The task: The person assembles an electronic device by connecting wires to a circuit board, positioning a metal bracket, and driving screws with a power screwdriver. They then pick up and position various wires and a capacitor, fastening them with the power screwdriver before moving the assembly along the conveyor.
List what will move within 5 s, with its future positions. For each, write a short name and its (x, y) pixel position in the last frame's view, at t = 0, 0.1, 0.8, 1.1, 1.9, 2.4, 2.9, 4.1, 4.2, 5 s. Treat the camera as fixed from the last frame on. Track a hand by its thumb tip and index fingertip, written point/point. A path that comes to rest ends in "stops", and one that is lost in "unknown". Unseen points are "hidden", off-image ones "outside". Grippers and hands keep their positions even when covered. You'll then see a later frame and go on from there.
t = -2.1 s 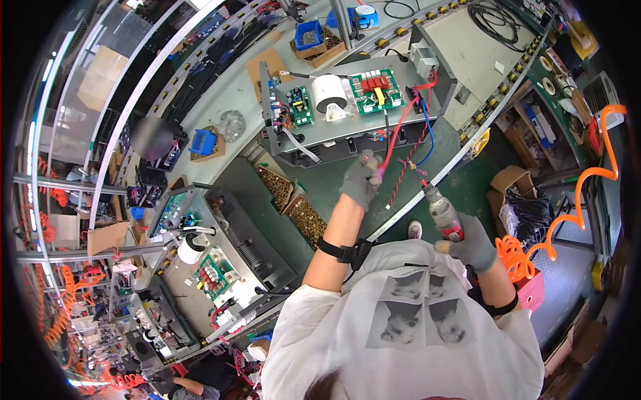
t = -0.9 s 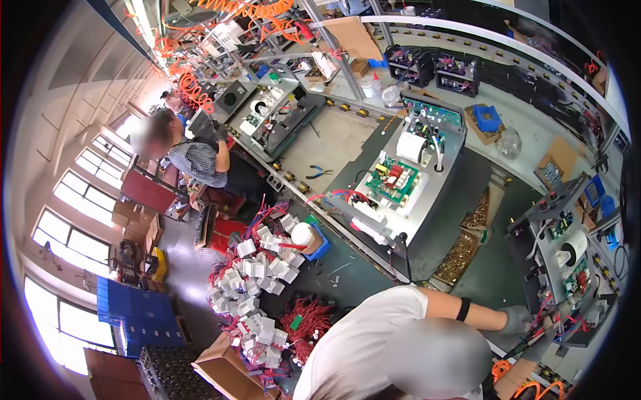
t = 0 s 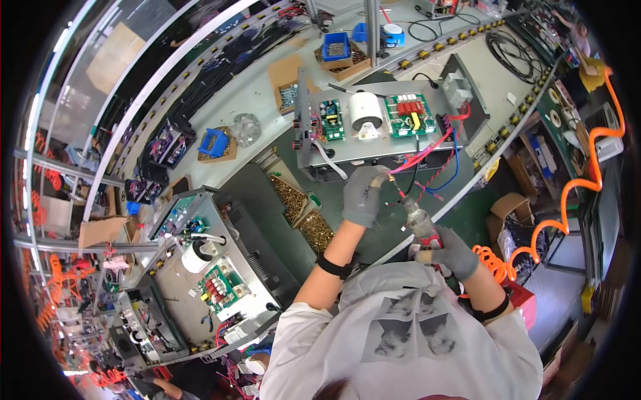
red and silver power screwdriver: (423, 229) (422, 230) (400, 219) (388, 188) (386, 187) (379, 185) (380, 183) (415, 228) (412, 228) hidden
red wire with pink terminal sleeves: (429, 149) (429, 150) (423, 140) (422, 128) (421, 132) (418, 135) (424, 135) stops
orange coiled air hose: (563, 215) (559, 212) (537, 189) (517, 165) (506, 168) (498, 162) (500, 158) (548, 216) (546, 217) (572, 190)
left hand: (382, 176)/(384, 169) (381, 177)/(384, 170) (369, 159)/(372, 156) (365, 133)/(366, 135) (376, 131)/(355, 91) (378, 130)/(358, 96) (343, 167)/(338, 155) (372, 197)/(370, 180) (372, 200)/(370, 180) (456, 198)/(453, 186)
right hand: (420, 258)/(417, 242) (418, 258)/(416, 243) (393, 230)/(393, 229) (376, 199)/(381, 200) (386, 177)/(373, 184) (370, 172)/(368, 183) (363, 185)/(372, 187) (409, 254)/(415, 233) (408, 255)/(414, 233) (530, 172)/(524, 153)

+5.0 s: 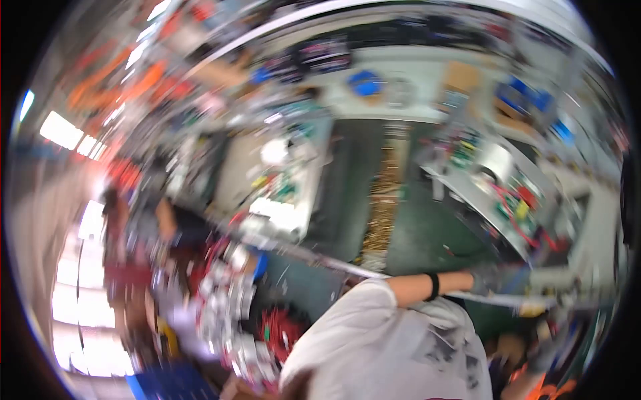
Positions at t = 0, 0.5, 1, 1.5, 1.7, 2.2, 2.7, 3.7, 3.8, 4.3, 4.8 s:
red and silver power screwdriver: hidden hidden (592, 196) (582, 157) (566, 155) (547, 153) (531, 141) (511, 127) (509, 127) (514, 130) (528, 111)
blue wire with pink terminal sleeves: (503, 276) (497, 275) (537, 270) (534, 248) (540, 241) (530, 204) (526, 165) (525, 193) (524, 191) (520, 198) (519, 190)
orange coiled air hose: (546, 389) (592, 327) hidden hidden (621, 157) (604, 135) (584, 112) (564, 92) (564, 90) (570, 96) (585, 87)
left hand: (489, 297)/(496, 286) (440, 293)/(438, 283) (480, 226)/(484, 220) (525, 165)/(521, 172) (527, 167)/(521, 170) (526, 171)/(518, 170) (525, 170)/(512, 170) (529, 169)/(515, 161) (529, 168)/(516, 161) (527, 173)/(515, 168) (525, 180)/(511, 167)
right hand: (545, 340)/(557, 322) (596, 243)/(594, 231) (589, 207)/(583, 185) (585, 179)/(578, 154) (574, 175)/(566, 152) (556, 168)/(548, 149) (542, 152)/(532, 138) (518, 126)/(510, 118) (516, 126)/(507, 118) (520, 130)/(511, 122) (535, 116)/(529, 106)

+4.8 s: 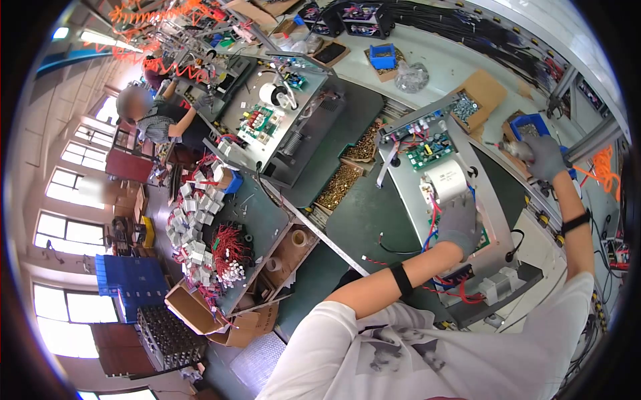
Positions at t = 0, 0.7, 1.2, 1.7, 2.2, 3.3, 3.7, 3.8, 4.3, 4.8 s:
red and silver power screwdriver: (524, 151) (441, 265) (342, 270) (374, 312) (378, 319) (388, 309) (394, 302) (397, 307) (416, 311) (450, 291)
orange coiled air hose: (604, 168) (528, 213) (383, 353) (436, 398) outside outside outside outside outside outside
left hand: (476, 215)/(467, 193) (392, 271)/(408, 261) (355, 237)/(362, 242) (338, 197)/(344, 188) (339, 194)/(344, 191) (380, 226)/(391, 237) (385, 233)/(394, 238) (390, 228)/(397, 234) (450, 225)/(460, 220) (451, 208)/(467, 205)
right hand: (530, 161)/(527, 146) (464, 310)/(484, 313) (327, 266)/(354, 273) (357, 290)/(373, 298) (358, 293)/(374, 301) (384, 291)/(402, 299) (396, 286)/(410, 291) (398, 290)/(412, 296) (418, 281)/(429, 290) (459, 255)/(468, 265)

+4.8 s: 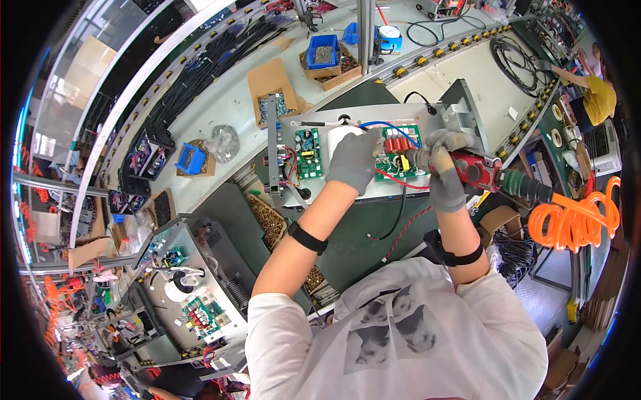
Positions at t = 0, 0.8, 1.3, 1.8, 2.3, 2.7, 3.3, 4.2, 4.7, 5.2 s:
red and silver power screwdriver: (471, 169) (472, 147) (466, 144) (444, 126) (422, 122) (422, 111) (406, 103) (473, 155) (472, 169) (498, 165)
orange coiled air hose: (573, 222) (572, 180) (568, 170) (551, 119) (532, 108) (511, 72) (484, 51) (580, 192) (580, 153) (590, 151)
left hand: (373, 153)/(376, 135) (375, 155)/(384, 147) (372, 158)/(384, 148) (371, 160)/(377, 147) (370, 161)/(375, 151) (370, 160)/(374, 151) (373, 159)/(372, 152) (370, 182)/(369, 165) (364, 177)/(378, 176) (371, 133)/(363, 114)
right hand: (439, 151)/(450, 144) (446, 129)/(454, 122) (431, 130)/(443, 120) (407, 124)/(416, 113) (389, 126)/(396, 112) (391, 117)/(398, 105) (372, 116)/(379, 111) (442, 142)/(452, 123) (452, 160)/(455, 140) (485, 156)/(490, 136)

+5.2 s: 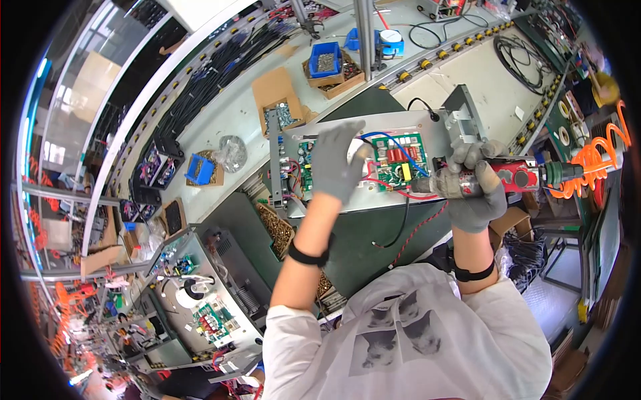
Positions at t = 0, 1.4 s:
red and silver power screwdriver: (496, 179) (454, 160)
orange coiled air hose: (593, 162) (564, 185)
left hand: (370, 146)/(362, 127) (377, 149)/(378, 141)
right hand: (482, 169)/(488, 148) (423, 147)/(433, 137)

